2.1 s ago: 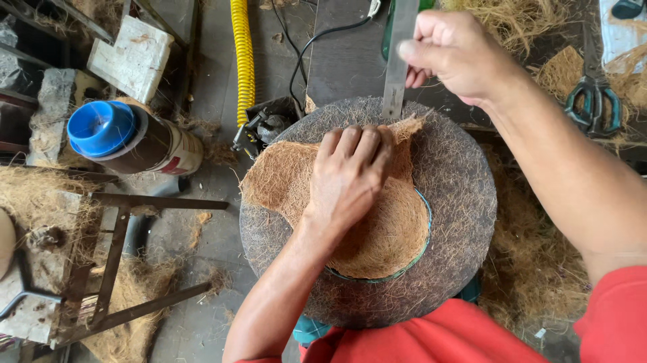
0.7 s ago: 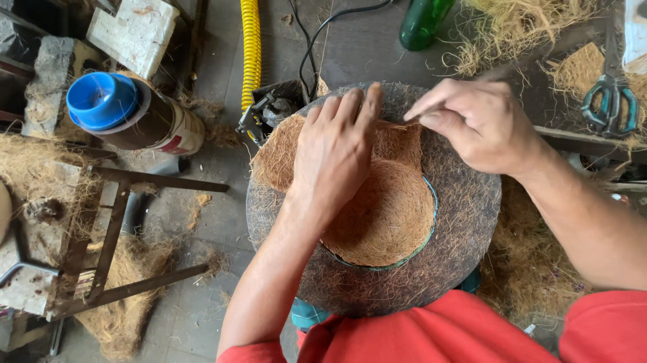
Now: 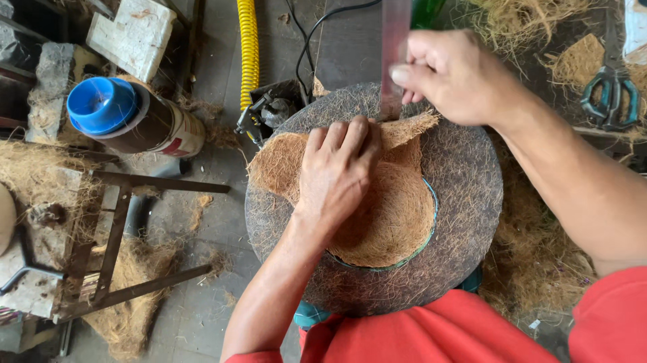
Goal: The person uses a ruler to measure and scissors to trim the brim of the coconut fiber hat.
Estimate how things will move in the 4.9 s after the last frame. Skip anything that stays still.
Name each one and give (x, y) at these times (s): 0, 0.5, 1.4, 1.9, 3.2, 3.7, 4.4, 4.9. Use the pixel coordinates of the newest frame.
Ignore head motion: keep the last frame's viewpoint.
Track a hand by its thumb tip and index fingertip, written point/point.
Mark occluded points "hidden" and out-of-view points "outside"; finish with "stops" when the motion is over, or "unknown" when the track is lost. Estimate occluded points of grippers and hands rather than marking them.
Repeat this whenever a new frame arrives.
metal ruler: (394, 55) (436, 57) (455, 62) (399, 68) (385, 75) (336, 86) (342, 91) (318, 94)
coconut fiber hat on dark round mold: (375, 205) (375, 207) (374, 208) (375, 216) (371, 216) (372, 218) (370, 215) (363, 213)
left hand: (366, 146)/(373, 123) (373, 149)/(377, 125) (389, 153)/(387, 139) (386, 165)/(390, 149) (338, 145)/(347, 136) (341, 160)/(342, 164) (329, 166)/(318, 177) (315, 185)/(305, 158)
right hand: (398, 76)/(413, 90) (436, 61)/(442, 77) (446, 75)/(453, 92) (403, 96)/(416, 107) (386, 114)/(392, 121) (345, 103)/(361, 110) (344, 74)/(349, 77) (335, 146)/(338, 150)

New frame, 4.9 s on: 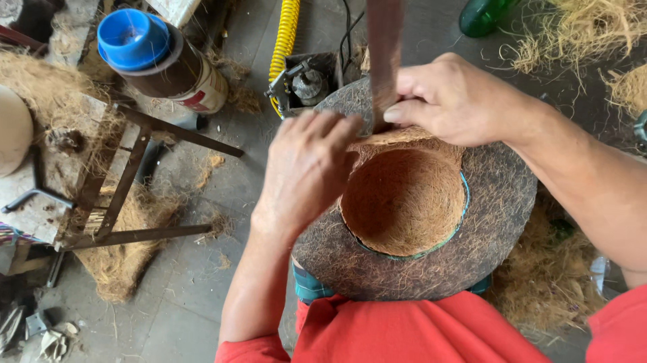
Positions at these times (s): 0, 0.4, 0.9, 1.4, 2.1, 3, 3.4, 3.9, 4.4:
metal ruler: (384, 61) (396, 62) (363, 75) (366, 75) (475, 50) (568, 57) (578, 56) (508, 67) (470, 69)
coconut fiber hat on dark round mold: (403, 194) (404, 199) (401, 209) (396, 204) (399, 208) (427, 202) (461, 208) (459, 213) (450, 211)
left hand: (357, 156)/(356, 126) (353, 164)/(349, 167) (348, 161)/(347, 161) (337, 168)/(343, 164) (376, 115)/(384, 113) (411, 116)/(413, 115) (461, 126)/(466, 127) (455, 131)/(468, 128) (436, 137)/(452, 132)
right hand: (388, 120)/(390, 124) (394, 55)/(406, 72) (386, 120)/(391, 128) (367, 71)/(378, 76) (446, 101)/(455, 108) (549, 78)/(544, 76) (588, 52)/(579, 54) (488, 113)/(501, 119) (466, 89)/(459, 87)

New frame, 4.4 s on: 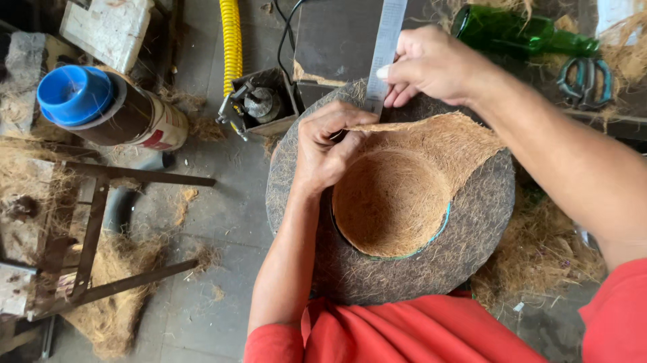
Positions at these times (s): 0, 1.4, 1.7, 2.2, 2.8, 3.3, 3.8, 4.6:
metal ruler: (384, 55) (385, 68) (389, 68) (380, 72) (355, 20) (318, 56) (335, 70) (339, 72)
coconut fiber hat on dark round mold: (391, 197) (380, 193) (377, 192) (382, 194) (373, 184) (362, 170) (363, 167) (365, 185)
left hand: (362, 128)/(375, 120) (337, 127)/(350, 123) (342, 124)/(347, 113) (337, 135)/(352, 124) (324, 152)/(343, 138) (319, 145)/(334, 133) (309, 123)/(332, 121) (325, 142)/(321, 136)
right hand: (385, 75)/(380, 74) (383, 76)/(391, 80) (388, 101)/(397, 103) (384, 64)/(386, 72) (355, 43)/(352, 42) (329, 99)/(341, 104) (334, 71)/(342, 74) (338, 102)/(350, 109)

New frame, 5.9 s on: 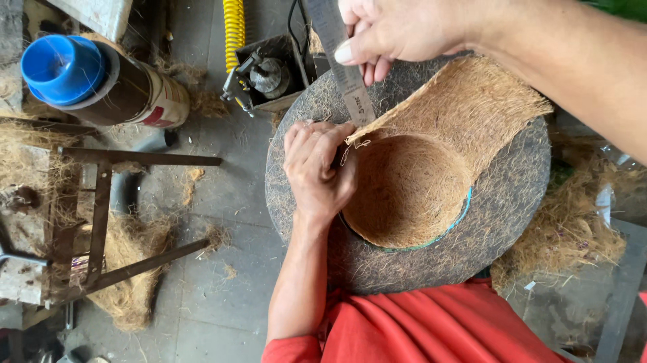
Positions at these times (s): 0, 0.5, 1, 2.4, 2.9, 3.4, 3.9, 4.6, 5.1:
metal ruler: (342, 61) (327, 67) (335, 61) (412, 46) (426, 61) (479, 29) (486, 56) (547, 56) (542, 62)
coconut fiber hat on dark round mold: (406, 182) (405, 183) (402, 179) (403, 176) (405, 177) (403, 176) (428, 174) (414, 177) (422, 178)
left hand: (349, 145)/(353, 129) (348, 143)/(361, 140) (336, 144)/(339, 138) (356, 143)/(376, 133) (358, 153)/(375, 131) (419, 118)/(421, 73) (439, 95)/(437, 111) (442, 103)/(467, 97) (500, 119)/(492, 126)
right hand: (340, 57)/(350, 41) (336, 91)/(347, 90) (336, 73)/(350, 74) (420, 25)/(416, 43) (420, 94)/(429, 105) (481, 45)/(471, 55) (486, 57)/(475, 66) (538, 68)/(521, 70) (516, 93)/(509, 90)

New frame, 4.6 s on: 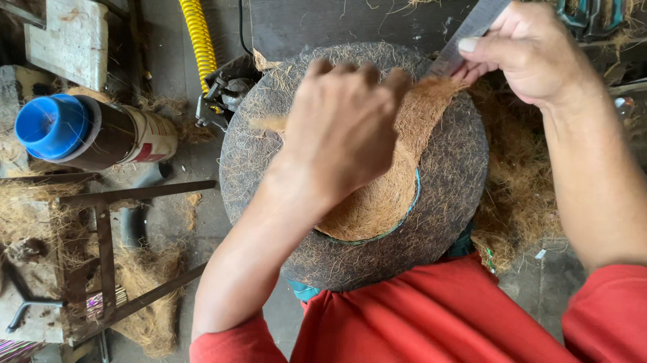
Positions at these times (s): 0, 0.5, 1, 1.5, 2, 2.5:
metal ruler: (467, 36) (465, 43) (484, 59) (461, 69) (460, 65) (514, 68)
coconut fiber hat on dark round mold: (357, 173) (367, 173) (377, 168) (373, 169) (373, 166) (377, 160)
left hand: (365, 102)/(391, 91) (426, 106)/(423, 113) (410, 171)/(407, 171) (411, 158)/(406, 160) (408, 115)/(412, 118) (400, 129)/(407, 129)
right hand: (461, 49)/(448, 54) (448, 76)/(444, 74) (481, 63)/(473, 67) (450, 87)/(444, 91) (442, 102)/(437, 100) (475, 96)/(488, 119)

